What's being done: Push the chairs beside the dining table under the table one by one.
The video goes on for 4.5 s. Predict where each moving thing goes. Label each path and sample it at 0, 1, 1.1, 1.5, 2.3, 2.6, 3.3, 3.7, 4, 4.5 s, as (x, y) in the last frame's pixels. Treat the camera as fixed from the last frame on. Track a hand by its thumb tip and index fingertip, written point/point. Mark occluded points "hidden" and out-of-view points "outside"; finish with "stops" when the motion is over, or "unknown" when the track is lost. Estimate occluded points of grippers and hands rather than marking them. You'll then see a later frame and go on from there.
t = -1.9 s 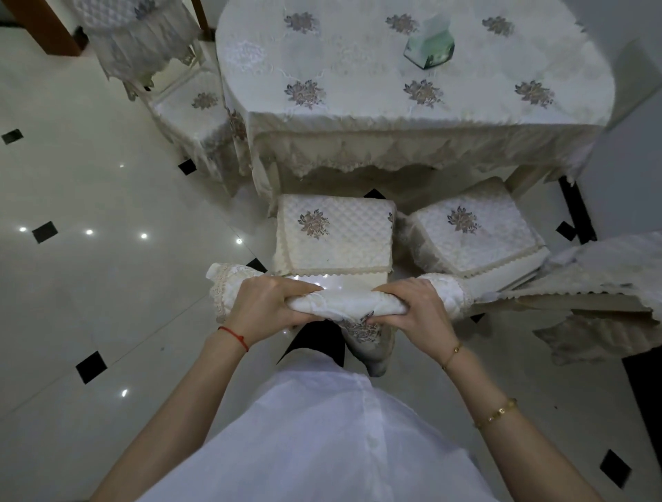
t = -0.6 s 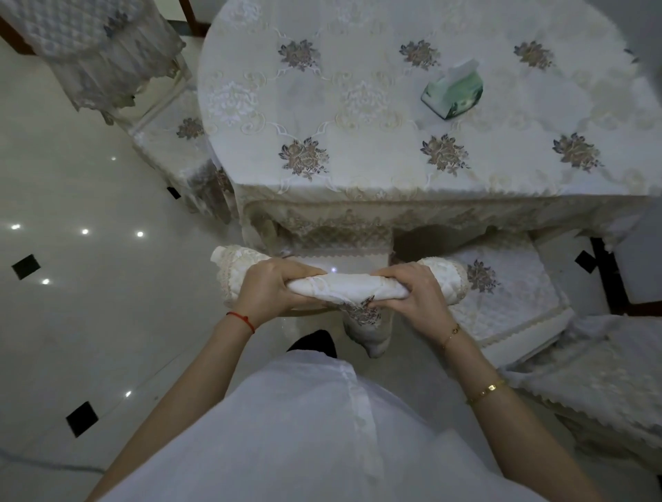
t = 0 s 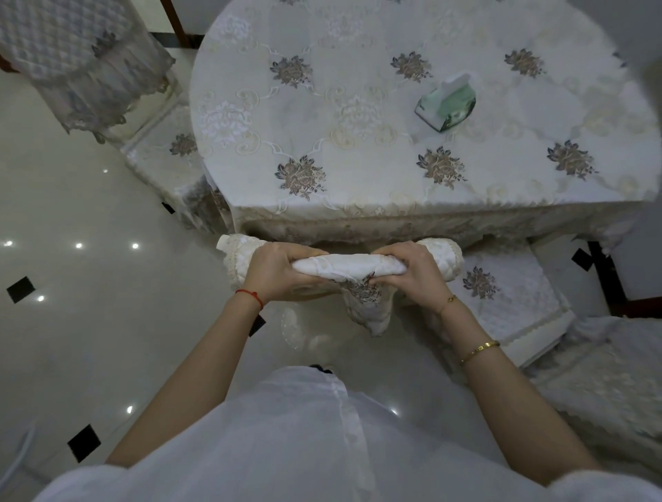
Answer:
dining chair with white quilted cover: (341, 274) (385, 311) stops
dining chair with white quilted cover: (548, 336) (548, 336) (548, 336) (548, 336) (548, 336) (548, 336) (548, 336) (548, 336) (574, 353) (581, 351)
left hand: (331, 278)/(327, 254) (474, 410)/(490, 391) (531, 478)/(541, 458) outside outside outside outside outside outside outside
right hand: (367, 279)/(371, 256) outside outside outside outside outside outside outside outside outside

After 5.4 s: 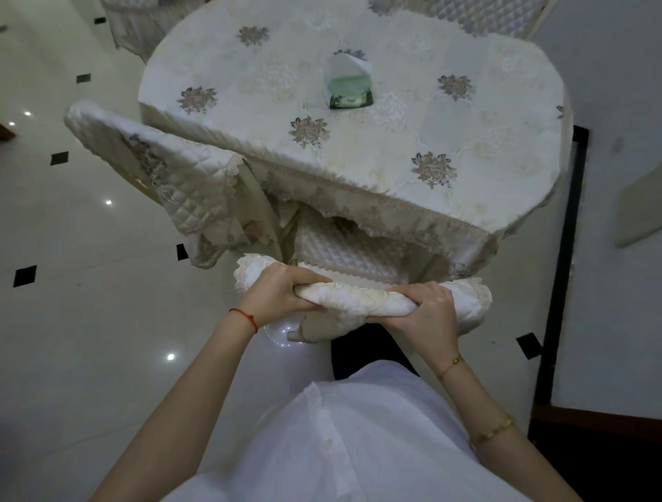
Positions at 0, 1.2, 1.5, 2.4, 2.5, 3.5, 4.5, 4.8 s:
dining chair with white quilted cover: (354, 288) (351, 263) stops
left hand: (327, 308)/(331, 280) (319, 252)/(327, 226) (345, 273)/(350, 239) (638, 334)/(643, 317) (633, 312)/(637, 298) outside outside outside
right hand: (370, 314)/(387, 296) (360, 257)/(380, 241) (428, 306)/(438, 287) outside outside outside outside outside

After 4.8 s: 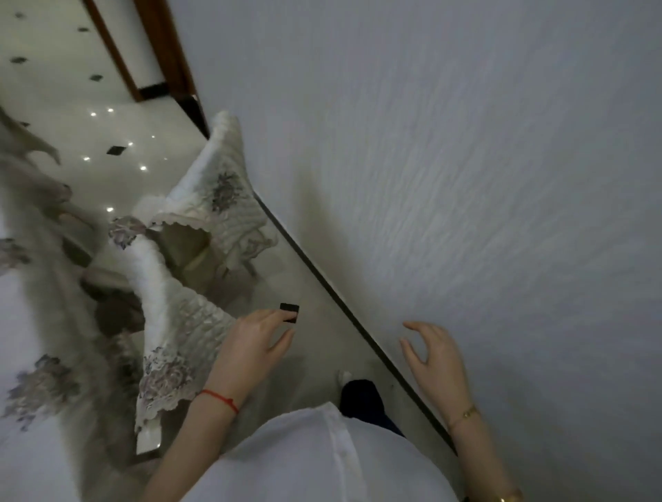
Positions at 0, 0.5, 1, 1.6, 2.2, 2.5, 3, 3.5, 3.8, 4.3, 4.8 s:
dining chair with white quilted cover: (171, 331) (171, 331) (171, 331) (161, 323) (146, 326) (120, 327) (114, 326) (121, 329) stops
dining chair with white quilted cover: (212, 207) (212, 207) (212, 207) (212, 207) (212, 207) (212, 207) (212, 207) (212, 207) (212, 207) (212, 207) (196, 201)
left hand: (288, 337)/(293, 320) (234, 291)/(225, 281) (151, 284)/(135, 292) (166, 284)/(138, 306) (134, 287)/(112, 313) (99, 286)/(79, 315) (103, 284)/(68, 309) (105, 233)/(81, 233) (164, 203)/(148, 195) (206, 161)/(189, 149) (214, 159)/(192, 160)
right hand: (402, 341)/(403, 326) (308, 230)/(301, 219) (164, 235)/(143, 227) (161, 262)/(131, 273) (130, 264)/(107, 275) (97, 266)/(71, 277) (90, 259)/(56, 271) (147, 180)/(130, 173) (219, 159)/(210, 152) (242, 130)/(234, 116) (224, 140)/(206, 135)

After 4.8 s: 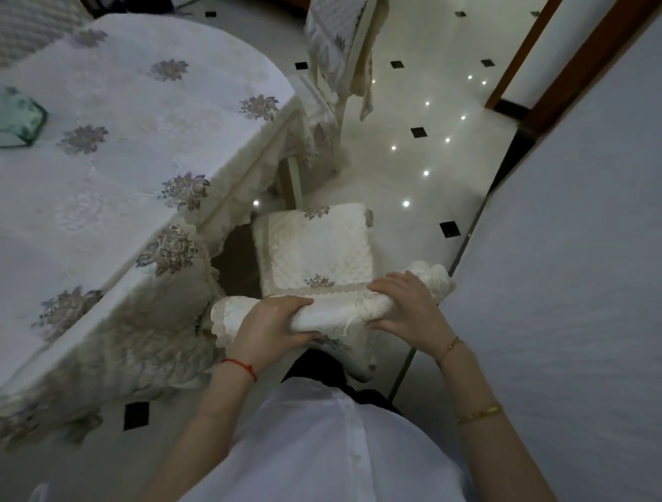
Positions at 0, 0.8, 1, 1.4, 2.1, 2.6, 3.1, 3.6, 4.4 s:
dining chair with white quilted cover: (326, 292) (319, 263) (311, 250) (298, 220) (284, 174) (272, 165) (261, 162) (261, 166) (275, 169)
left hand: (321, 337)/(313, 303) (325, 285)/(312, 265) (318, 259)/(303, 245) (308, 220)/(293, 208) (280, 146)/(264, 146) (271, 128)/(255, 132) (257, 124)/(240, 125) (262, 135)/(239, 128) (302, 103)/(292, 95)
right hand: (365, 327)/(370, 289) (362, 272)/(360, 250) (351, 246)/(346, 227) (335, 203)/(325, 188) (300, 135)/(289, 125) (291, 120)/(279, 116) (276, 115)/(264, 108) (279, 112)/(267, 105) (362, 103)/(360, 94)

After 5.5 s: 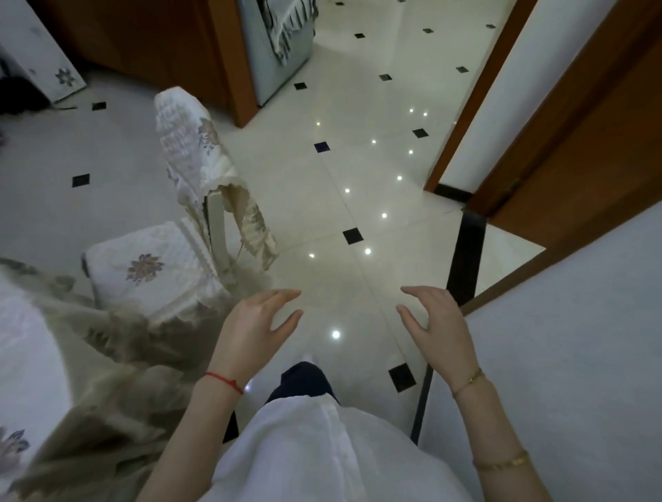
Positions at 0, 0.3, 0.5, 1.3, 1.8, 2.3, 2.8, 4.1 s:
dining chair with white quilted cover: (191, 223) (191, 223) (191, 223) (191, 223) (191, 223) (192, 211) (193, 214) (136, 235)
left hand: (297, 318)/(296, 297) (311, 218)/(310, 206) (317, 140)/(315, 136) (247, 50)/(238, 57) (223, 78)/(210, 86) (202, 106)/(183, 114) (204, 100)/(185, 119) (110, 107)/(101, 131)
right hand: (401, 309)/(404, 290) (391, 224)/(393, 213) (385, 143)/(387, 134) (276, 38)/(269, 35) (219, 64)/(207, 62) (190, 85)/(172, 91) (196, 96)/(178, 109) (107, 111)/(90, 127)

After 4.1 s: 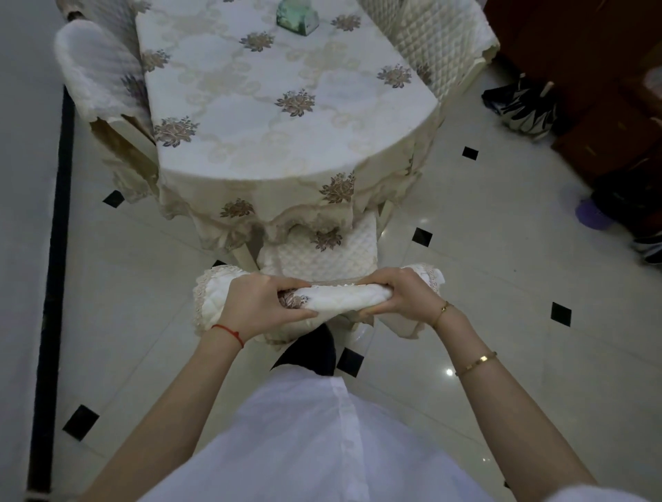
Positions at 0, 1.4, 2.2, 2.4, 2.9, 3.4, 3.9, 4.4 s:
dining chair with white quilted cover: (321, 288) (340, 287) (339, 283) (339, 280) (332, 265) (338, 262) (352, 271) (360, 266)
left hand: (317, 309)/(309, 283) (336, 311)/(324, 289) (338, 302)/(325, 279) (335, 298)/(323, 276) (330, 272)/(316, 258) (333, 274)/(323, 258) (344, 285)/(325, 252) (329, 262)/(318, 241)
right hand: (359, 315)/(355, 286) (388, 303)/(381, 281) (383, 293)/(376, 271) (380, 290)/(372, 268) (371, 273)/(362, 251) (374, 271)/(366, 251) (389, 259)/(382, 231) (409, 237)/(403, 221)

